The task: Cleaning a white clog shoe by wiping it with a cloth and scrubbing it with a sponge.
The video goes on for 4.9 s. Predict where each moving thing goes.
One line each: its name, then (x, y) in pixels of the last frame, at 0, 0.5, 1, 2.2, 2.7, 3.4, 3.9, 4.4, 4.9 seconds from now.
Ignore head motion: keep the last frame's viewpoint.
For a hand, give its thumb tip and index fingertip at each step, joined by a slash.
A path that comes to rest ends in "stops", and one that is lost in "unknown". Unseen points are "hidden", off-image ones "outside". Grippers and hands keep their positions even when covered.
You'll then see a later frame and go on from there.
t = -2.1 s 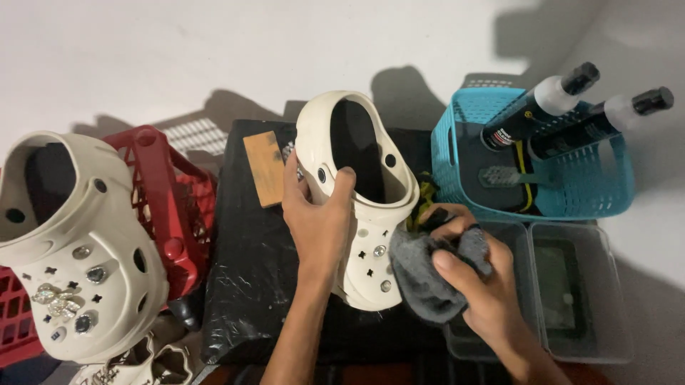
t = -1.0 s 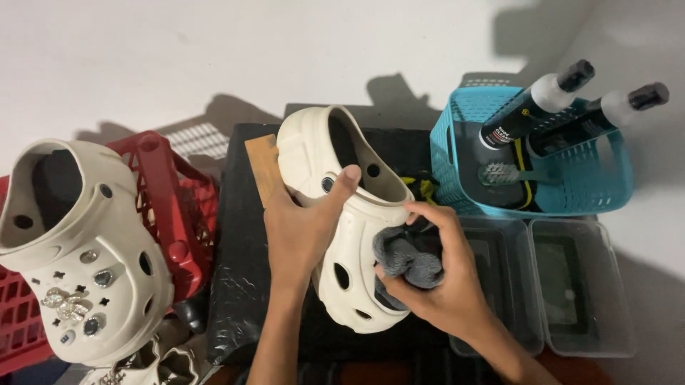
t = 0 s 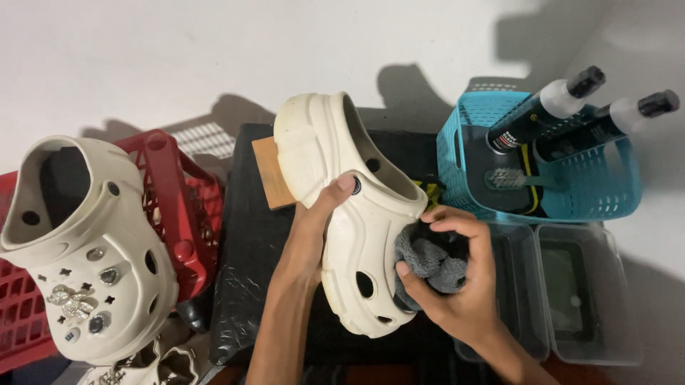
white clog with small charms: (353, 217) (343, 210) (353, 209) (357, 217) (364, 212) (366, 211) (363, 218) stops
gray and yellow cleaning cloth: (430, 263) (415, 260) (430, 253) (422, 270) (420, 296) (413, 256) (401, 279) (406, 255) (409, 255)
left hand: (348, 177)/(338, 152) (336, 165)/(334, 150) (375, 180)/(350, 152) (350, 167)/(346, 152) (377, 199)/(338, 155) (386, 207)/(344, 208) (368, 191)/(331, 227) (377, 188)/(311, 227) (384, 201)/(327, 178)
right hand: (405, 264)/(435, 229) (389, 263)/(402, 228) (411, 250)/(424, 223) (399, 281)/(399, 262) (412, 316)/(401, 302) (398, 268)/(400, 229) (382, 290)/(371, 260) (392, 258)/(384, 222) (397, 255)/(384, 221)

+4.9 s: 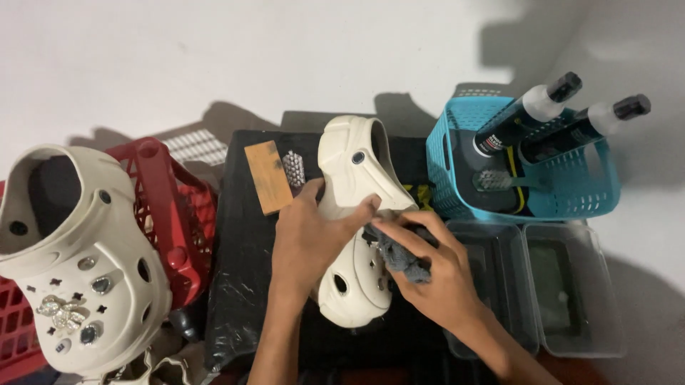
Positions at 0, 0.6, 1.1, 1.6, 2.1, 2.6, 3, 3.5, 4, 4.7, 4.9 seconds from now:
gray and yellow cleaning cloth: (401, 251) (399, 288) (394, 296) (404, 240) (393, 277) (391, 263) (398, 254) (399, 267) (395, 269) (378, 262) (379, 273)
left hand: (377, 200)/(320, 180) (364, 199)/(332, 222) (354, 190)/(306, 189) (349, 205)/(306, 169) (340, 202)/(305, 169) (333, 189)/(300, 164) (359, 208)/(316, 177) (356, 211)/(312, 175) (356, 214)/(310, 177) (350, 203)/(299, 171) (350, 204)/(297, 169)
right hand: (390, 252)/(377, 219) (393, 301)/(360, 284) (373, 312)/(360, 301) (405, 245)/(373, 215) (377, 290)/(365, 270) (378, 266)/(366, 243) (389, 251)/(371, 231) (391, 278)/(368, 258) (385, 271)/(363, 250) (367, 272)/(353, 238) (366, 284)/(349, 248)

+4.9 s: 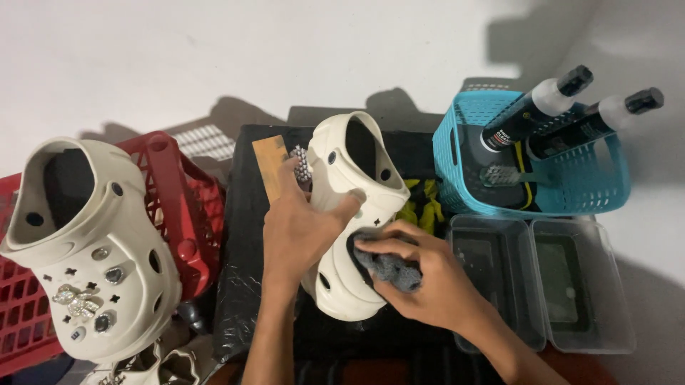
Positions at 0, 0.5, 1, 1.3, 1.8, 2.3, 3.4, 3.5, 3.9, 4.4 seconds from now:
white clog with small charms: (358, 213) (360, 212) (354, 213) (355, 221) (355, 229) (339, 221) (325, 214) (323, 212) (330, 214) (331, 199)
gray and yellow cleaning cloth: (385, 264) (394, 245) (420, 240) (355, 321) (441, 263) (362, 318) (370, 294) (362, 297) (436, 233) (431, 263)
left hand: (356, 195)/(304, 162) (358, 197)/(298, 160) (361, 204)/(302, 164) (308, 172)/(311, 170) (341, 195)/(322, 177) (302, 189)/(288, 205) (281, 187)/(282, 194) (279, 186)/(268, 199) (287, 187)/(269, 201) (282, 171)/(271, 203)
right hand: (372, 275)/(355, 240) (384, 240)/(381, 212) (406, 236)/(404, 223) (333, 345)/(328, 311) (490, 259)/(434, 235) (356, 335)/(349, 318) (374, 297)/(363, 273) (376, 296)/(356, 281) (448, 229)/(455, 191) (405, 284)/(404, 230)

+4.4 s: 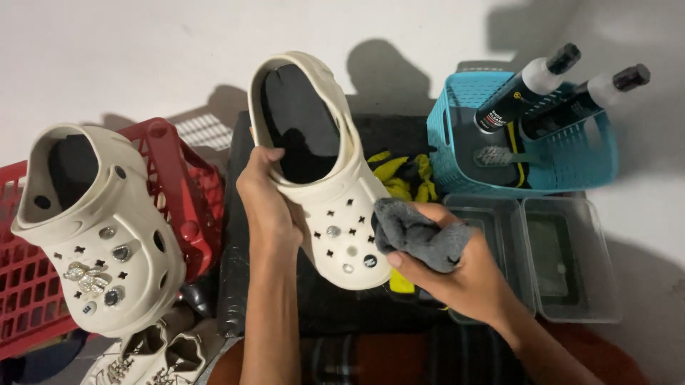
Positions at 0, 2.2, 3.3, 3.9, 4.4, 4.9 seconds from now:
white clog with small charms: (323, 180) (365, 195) (367, 201) (366, 202) (344, 189) (354, 181)
gray and yellow cleaning cloth: (420, 237) (484, 197) (393, 66) (389, 71) (394, 182) (388, 217)
left hand: (276, 153)/(265, 183) (377, 164)/(370, 160) (384, 177)/(332, 167) (378, 182)/(347, 187) (339, 160)/(342, 164) (355, 153)/(342, 160)
right hand: (395, 257)/(394, 207) (512, 215)/(528, 218) (359, 113)/(371, 56) (362, 86)/(387, 89) (373, 206)/(369, 175) (374, 245)/(361, 208)

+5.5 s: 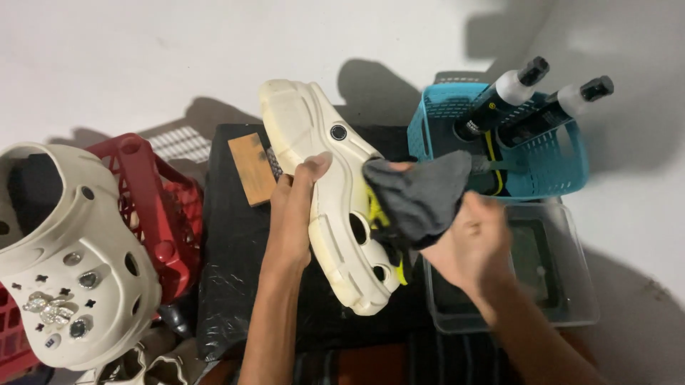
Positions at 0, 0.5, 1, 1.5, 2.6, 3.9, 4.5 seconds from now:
white clog with small charms: (332, 196) (325, 189) (321, 186) (311, 185) (295, 188) (342, 207) (354, 231)
gray and yellow cleaning cloth: (415, 203) (390, 300) (426, 222) (408, 238) (415, 233) (415, 240) (465, 216)
left hand: (324, 155)/(313, 169) (319, 160)/(307, 163) (318, 137)/(310, 146) (308, 139)/(298, 147) (238, 156)/(278, 138) (280, 170)/(317, 148) (313, 189)/(326, 179)
right hand: (426, 237)/(394, 207) (375, 332)/(366, 309) (405, 224)/(420, 240) (390, 237)/(406, 259) (391, 238)/(402, 210) (362, 285)/(386, 210) (441, 235)/(429, 184)

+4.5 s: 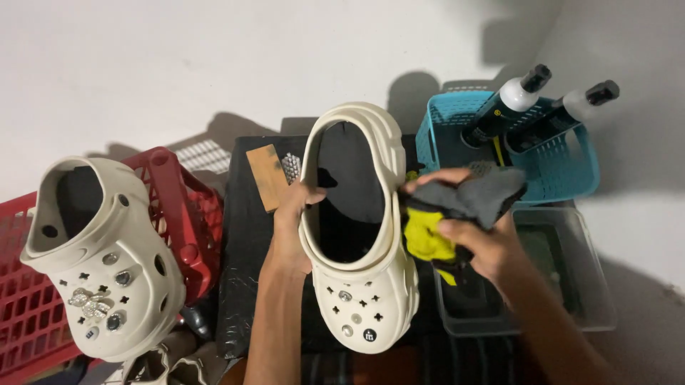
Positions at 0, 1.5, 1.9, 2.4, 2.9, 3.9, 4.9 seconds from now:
white clog with small charms: (359, 230) (350, 231) (353, 234) (341, 221) (348, 225) (361, 211) (351, 226)
gray and yellow cleaning cloth: (460, 212) (461, 225) (453, 216) (415, 246) (426, 235) (445, 215) (417, 233)
left hand: (321, 190)/(333, 181) (295, 189)/(288, 202) (305, 191)/(294, 204) (294, 181)/(281, 199) (309, 183)/(297, 203) (355, 210)/(310, 129) (322, 185)/(321, 159)
right hand: (437, 229)/(426, 183) (420, 239)/(436, 195) (497, 227)/(462, 159) (393, 272)/(398, 226) (402, 245)/(405, 206) (419, 206)/(418, 175) (393, 235)/(399, 215)

